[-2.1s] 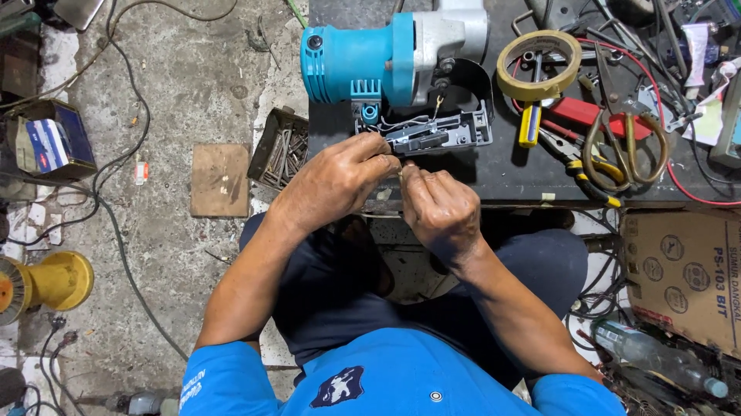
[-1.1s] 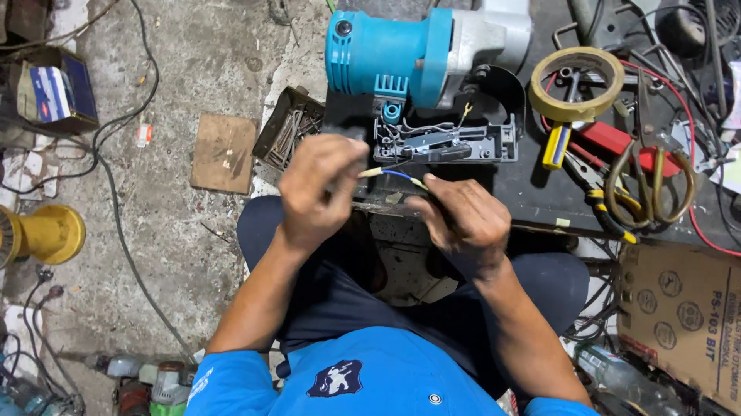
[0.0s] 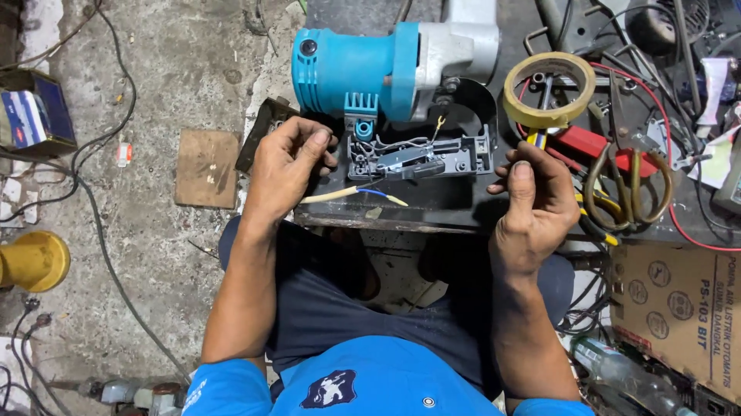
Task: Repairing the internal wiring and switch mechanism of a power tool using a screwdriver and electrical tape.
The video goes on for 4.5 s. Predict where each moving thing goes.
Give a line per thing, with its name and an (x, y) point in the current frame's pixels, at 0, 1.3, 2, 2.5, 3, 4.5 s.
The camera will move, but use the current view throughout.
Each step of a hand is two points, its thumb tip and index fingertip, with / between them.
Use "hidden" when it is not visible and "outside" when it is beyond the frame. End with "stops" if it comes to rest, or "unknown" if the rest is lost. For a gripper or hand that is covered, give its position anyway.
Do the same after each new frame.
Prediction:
roll of yellowish tape: (549, 89) (549, 89) (549, 89) (620, 75) (721, 65) (688, 102)
yellow-handled screwdriver: (537, 138) (537, 138) (537, 138) (628, 111) (725, 125) (679, 158)
right hand: (522, 164)/(521, 152) (504, 168)/(505, 154) (494, 154)/(570, 94) (654, 115)/(668, 74) (722, 116)/outside (497, 186)/(509, 180)

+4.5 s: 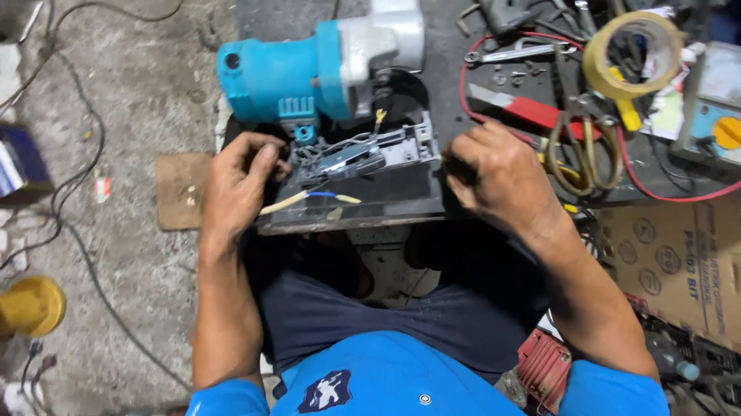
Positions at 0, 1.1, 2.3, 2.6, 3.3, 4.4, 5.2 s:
teal and silver power tool: (315, 76) (317, 76) (330, 99) (330, 98) (340, 126) (343, 132) (337, 132)
short cream power cord with blue wire: (289, 201) (289, 201) (289, 201) (289, 201) (289, 201) (256, 223) (306, 228)
grey trigger switch: (351, 161) (351, 161) (351, 161) (351, 161) (351, 161) (351, 161) (372, 208)
left hand: (271, 143)/(281, 143) (263, 90)/(233, 27) (228, 115)/(255, 79) (287, 154)/(255, 80) (307, 179)/(265, 115) (347, 234)/(338, 211) (305, 246)/(280, 215)
right hand: (450, 170)/(458, 164) (432, 163)/(438, 159) (460, 112)/(445, 88) (467, 87)/(434, 90) (450, 124)/(452, 157) (480, 144)/(467, 121) (375, 237)/(378, 209)

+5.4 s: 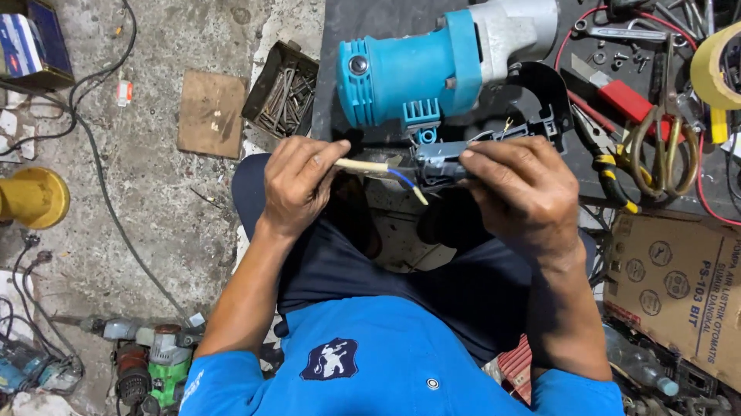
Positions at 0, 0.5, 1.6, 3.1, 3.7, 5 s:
short cream power cord with blue wire: (368, 168) (424, 199) (438, 166) (442, 167) (453, 161) (453, 161)
grey trigger switch: (446, 161) (508, 140) (520, 133) (510, 146) stops
left hand: (343, 156)/(345, 141) (396, 214)/(408, 194) (417, 182)/(413, 169) (430, 164)/(422, 166) (443, 146)/(440, 133) (459, 142)/(470, 128)
right hand: (465, 168)/(465, 157) (541, 143)/(538, 143) (545, 150)/(546, 140) (527, 161)/(537, 155) (525, 162)/(532, 159) (545, 146)/(535, 136)

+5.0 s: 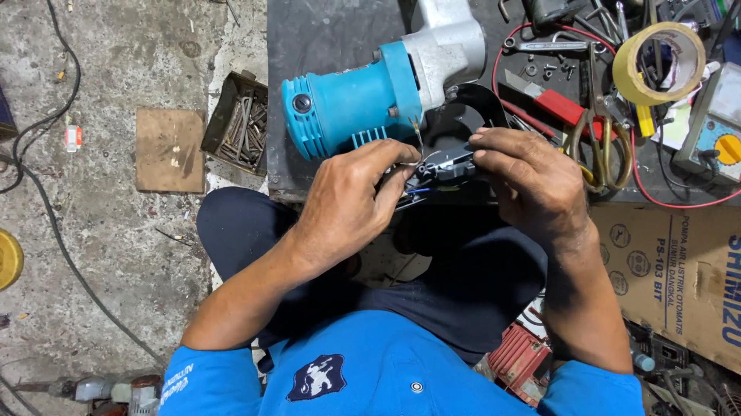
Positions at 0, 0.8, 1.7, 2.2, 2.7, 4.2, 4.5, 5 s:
short cream power cord with blue wire: (415, 192) (415, 192) (415, 192) (375, 193) (381, 183) (386, 184) (389, 187) (391, 191)
grey trigger switch: (455, 168) (443, 158) (454, 152) (456, 147) (452, 144) (450, 146) (452, 148) (458, 148)
left hand: (407, 171)/(416, 156) (419, 194)/(416, 188) (421, 245)/(419, 214) (412, 208)/(411, 184) (414, 198)/(408, 166) (418, 194)/(410, 169) (421, 197)/(414, 168) (420, 198)/(413, 177)
right hand: (486, 167)/(477, 158) (469, 151)/(458, 138) (487, 167)/(448, 139) (496, 163)/(450, 143) (478, 164)/(451, 145) (493, 162)/(459, 151) (480, 164)/(463, 150) (507, 142)/(481, 139)

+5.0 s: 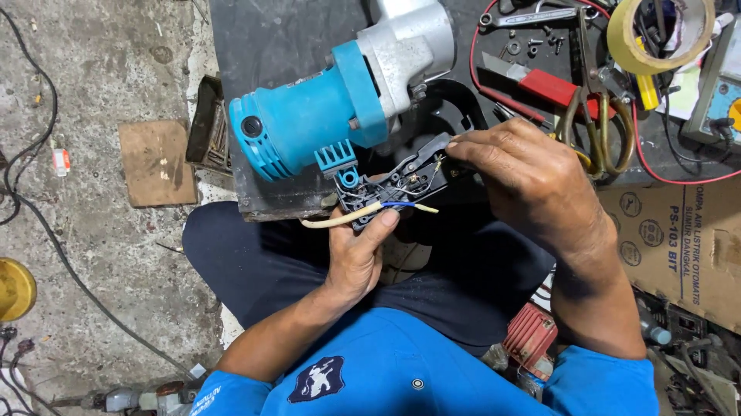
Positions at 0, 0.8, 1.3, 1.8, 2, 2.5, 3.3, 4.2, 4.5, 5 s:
short cream power cord with blue wire: (358, 214) (358, 213) (360, 212) (362, 211) (357, 214) (357, 214) (414, 199) stops
grey trigger switch: (427, 158) (435, 156) (442, 156) (451, 156) (451, 156) (439, 159) (432, 163) (438, 161) stops
left hand: (395, 211)/(387, 188) (395, 210)/(389, 183) (395, 209)/(385, 177) (396, 209)/(387, 182) (394, 215)/(374, 183) (394, 208)/(371, 178) (406, 200)/(407, 186) (420, 184)/(412, 184) (448, 213)/(434, 186) (434, 222)/(434, 219)
right hand: (480, 147)/(451, 148) (482, 153)/(461, 151) (477, 161)/(467, 152) (495, 167)/(493, 158) (483, 192)/(472, 179) (462, 187)/(445, 177) (449, 200)/(446, 179) (464, 178)/(450, 173) (466, 180)/(451, 172) (465, 195)/(448, 176)

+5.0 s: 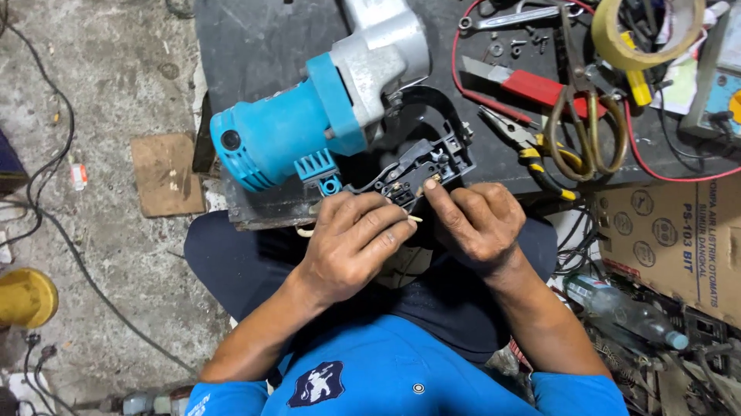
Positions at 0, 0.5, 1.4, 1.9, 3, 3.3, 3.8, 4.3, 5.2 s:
left hand: (407, 232)/(411, 228) (394, 238)/(397, 239) (391, 215)/(388, 205) (385, 215)/(371, 196) (389, 214)/(381, 190) (386, 211)/(383, 192) (383, 210)/(381, 194) (400, 198)/(411, 177) (407, 200)/(417, 178)
right hand: (444, 203)/(427, 184) (434, 207)/(425, 185) (433, 201)/(426, 184) (428, 201)/(425, 183) (442, 199)/(425, 181) stops

